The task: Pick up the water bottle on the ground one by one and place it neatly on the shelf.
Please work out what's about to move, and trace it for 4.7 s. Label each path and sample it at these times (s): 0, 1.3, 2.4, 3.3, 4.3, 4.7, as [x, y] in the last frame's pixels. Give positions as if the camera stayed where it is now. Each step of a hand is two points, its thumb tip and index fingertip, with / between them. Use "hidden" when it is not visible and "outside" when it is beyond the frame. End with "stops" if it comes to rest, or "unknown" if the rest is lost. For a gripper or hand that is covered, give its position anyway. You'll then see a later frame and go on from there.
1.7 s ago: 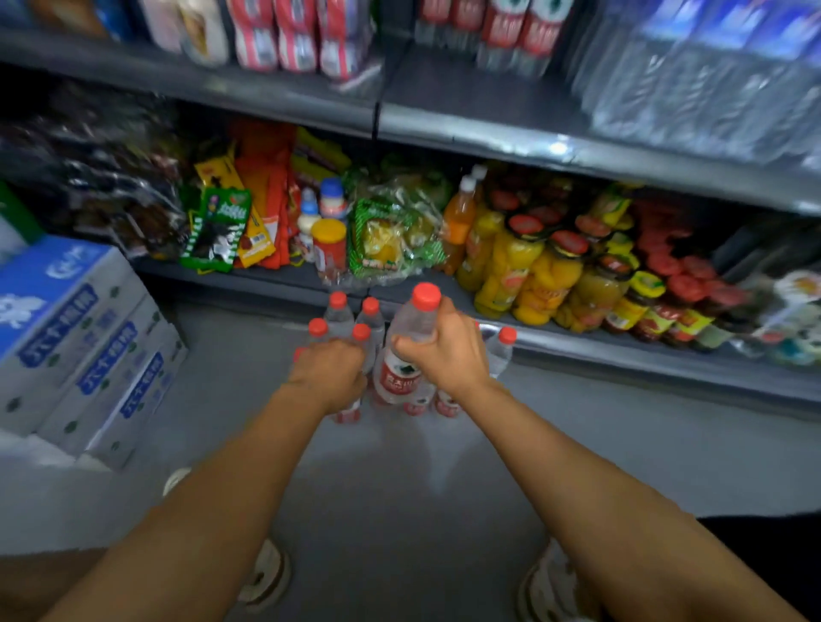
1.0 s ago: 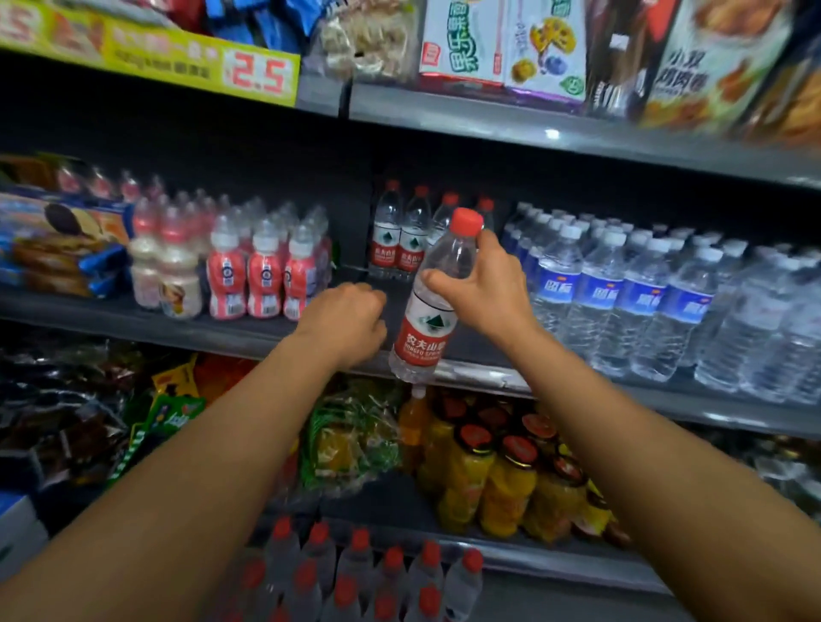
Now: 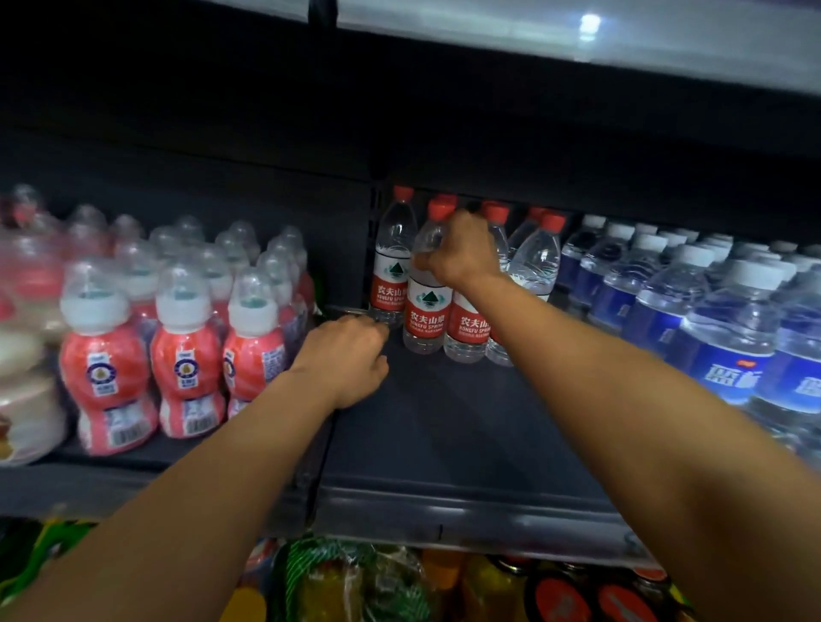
left hand: [387, 351]/[381, 333] [384, 364]/[378, 346] outside outside outside outside
right hand: [415, 262]/[436, 247] [427, 212]/[445, 182] outside outside outside outside

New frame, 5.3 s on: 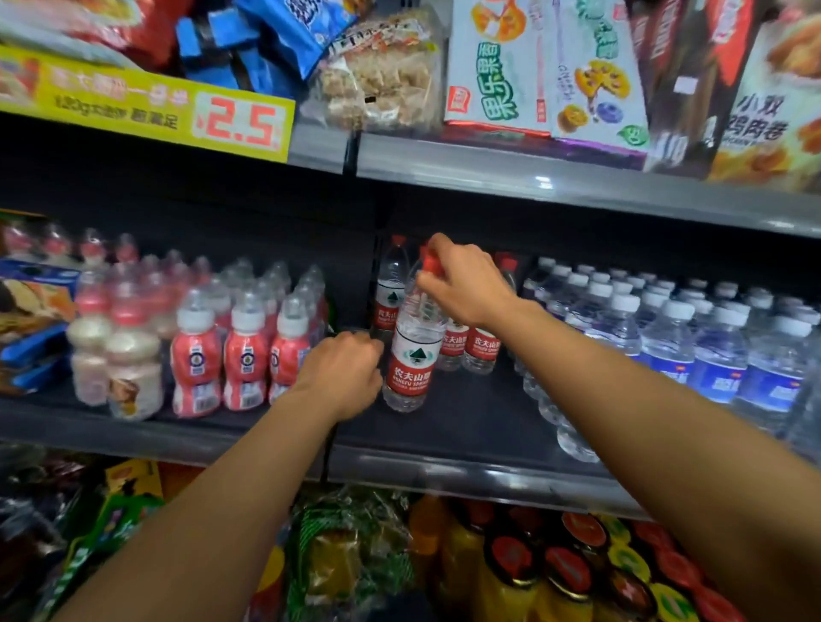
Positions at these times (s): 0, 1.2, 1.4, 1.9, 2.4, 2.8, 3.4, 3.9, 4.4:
red-capped water bottle: [417, 337] [385, 303] stops
left hand: [380, 361]/[376, 346] [370, 348]/[368, 338] [377, 346]/[373, 339] [380, 466]/[375, 450] outside outside outside outside outside
right hand: [420, 273]/[432, 264] [387, 251]/[393, 240] [396, 269]/[400, 249] [420, 467]/[425, 450] outside outside outside outside outside

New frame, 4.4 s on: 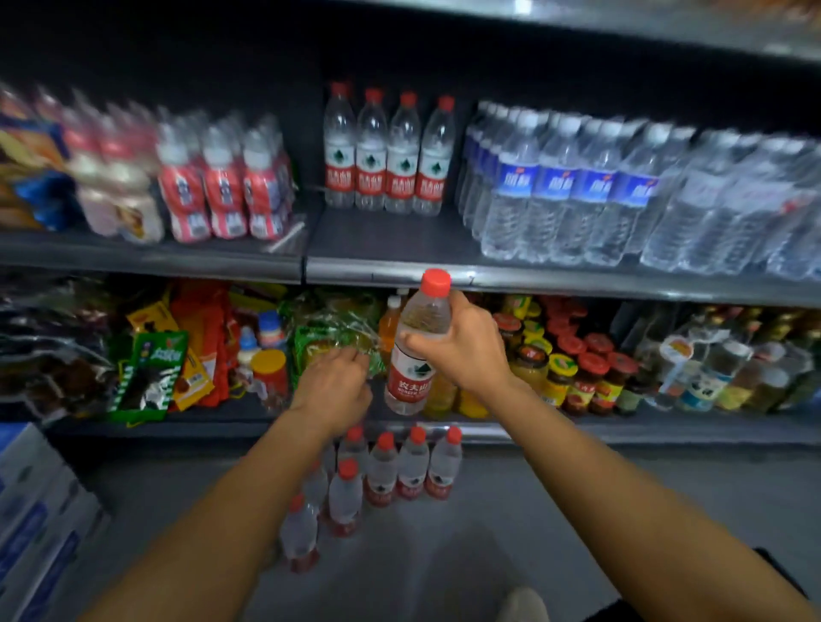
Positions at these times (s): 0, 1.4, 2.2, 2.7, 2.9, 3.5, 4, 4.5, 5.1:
red-capped water bottle: [418, 344] [439, 169] stops
red-capped water bottle: [299, 532] [299, 532] [299, 532] [299, 532] [299, 532] [299, 532] [298, 521] [305, 526] [350, 341]
left hand: [368, 379]/[366, 359] [389, 204]/[388, 188] [388, 202]/[386, 185] [385, 367]/[381, 351] [373, 453]/[372, 442] [310, 599]/[306, 580] [267, 595]/[262, 578] [265, 576]/[261, 552] [297, 367]/[289, 357]
right hand: [402, 335]/[429, 316] [430, 144]/[440, 144] [423, 181]/[434, 160] [412, 374]/[415, 353] [410, 465]/[409, 445] [351, 595]/[358, 563] [282, 543]/[310, 504] [288, 534]/[311, 502] [340, 336]/[350, 294]

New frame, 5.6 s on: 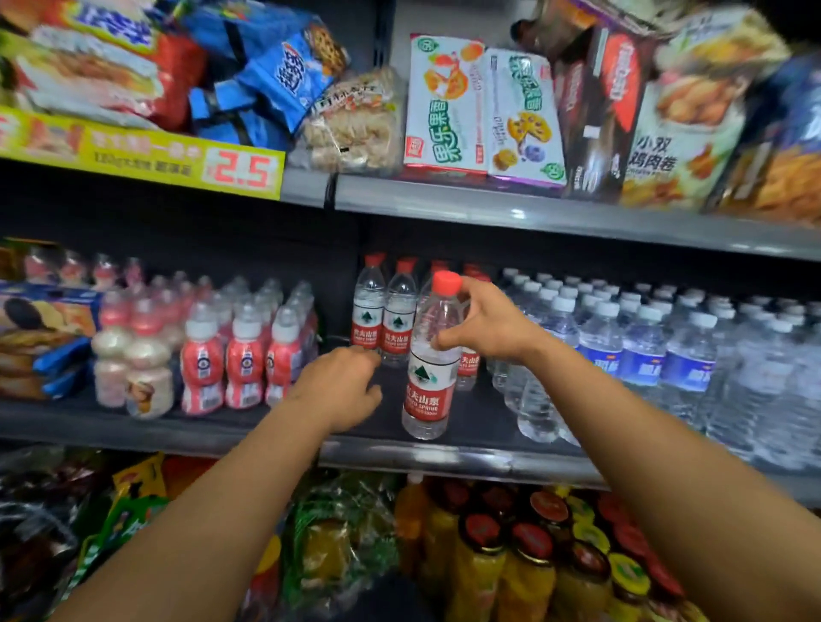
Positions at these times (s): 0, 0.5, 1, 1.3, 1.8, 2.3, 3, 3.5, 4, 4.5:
red-capped water bottle: [434, 357] [431, 327] [431, 330] [432, 331] [434, 333] [433, 354] stops
left hand: [380, 380]/[371, 367] [377, 355]/[372, 346] [383, 361]/[381, 349] [385, 363]/[384, 351] [383, 362]/[381, 349] [371, 409]/[367, 390] outside outside outside outside
right hand: [429, 343]/[432, 301] [428, 316]/[428, 267] [438, 312]/[433, 270] [425, 298]/[429, 275] [433, 299]/[433, 273] [415, 392]/[415, 369] outside outside outside outside

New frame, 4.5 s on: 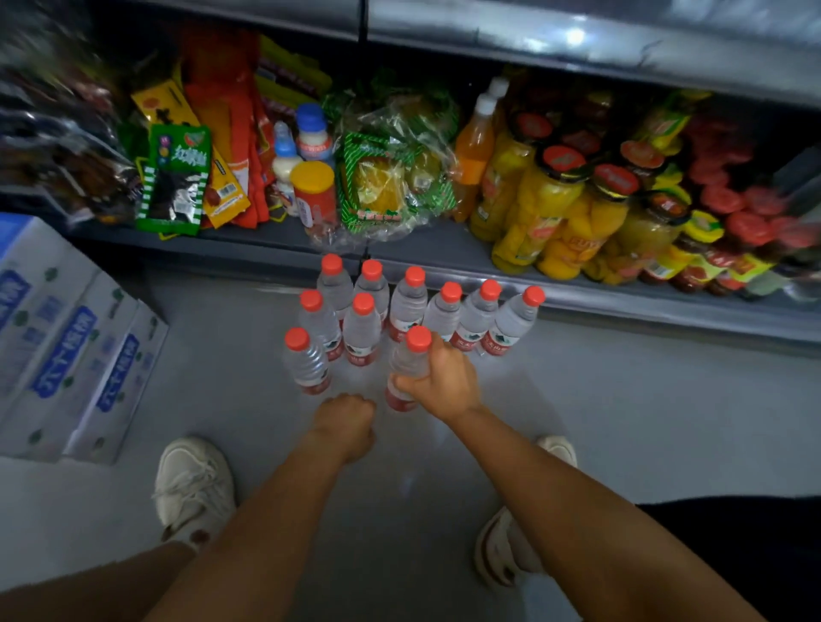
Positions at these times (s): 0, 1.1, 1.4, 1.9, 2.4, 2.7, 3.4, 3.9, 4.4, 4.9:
red-capped water bottle: [408, 369] outside outside outside outside outside stops
left hand: [369, 423]/[364, 408] outside outside outside outside outside [313, 244]/[309, 226] [277, 408]/[274, 395] [293, 469]/[292, 458] [288, 457]/[287, 444]
right hand: [396, 375]/[421, 347] outside outside outside outside outside [383, 266]/[391, 242] [315, 380]/[330, 352] [285, 369]/[318, 343] [289, 365]/[320, 338]

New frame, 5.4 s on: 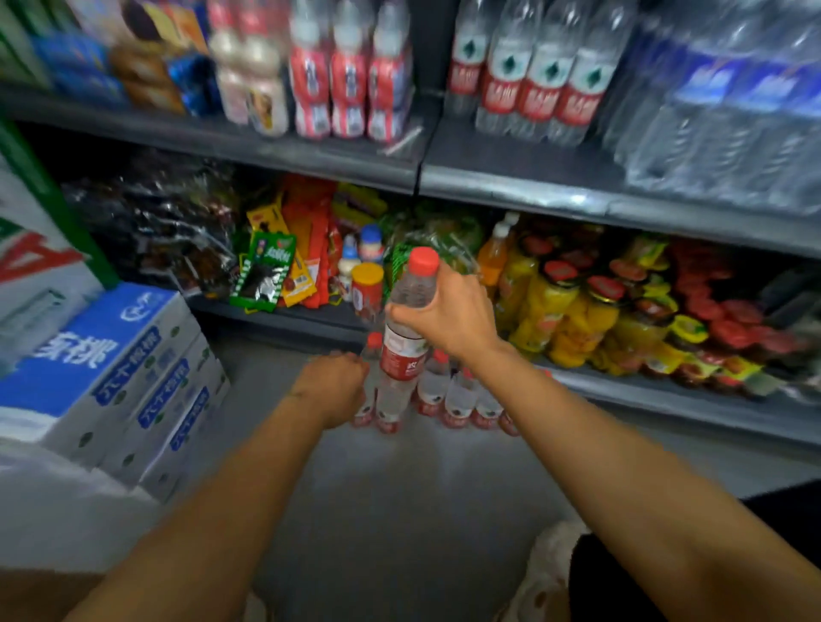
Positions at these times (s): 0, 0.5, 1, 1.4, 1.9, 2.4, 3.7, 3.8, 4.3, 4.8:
red-capped water bottle: [409, 317] [493, 81] [481, 29] [472, 39] [472, 40] [472, 32] hidden hidden hidden hidden
left hand: [362, 381]/[362, 365] [449, 130]/[442, 119] [447, 108]/[444, 98] [456, 100]/[456, 91] [460, 105]/[459, 97] [456, 108]/[455, 97] [488, 455]/[488, 447] [486, 462]/[487, 453] [478, 462]/[476, 456] [482, 447]/[481, 440]
right hand: [387, 306]/[415, 284] [473, 29]/[515, 22] outside outside outside [470, 7]/outside [527, 461]/[536, 453] [526, 459]/[535, 452] [516, 406]/[539, 386] [530, 404]/[554, 382]

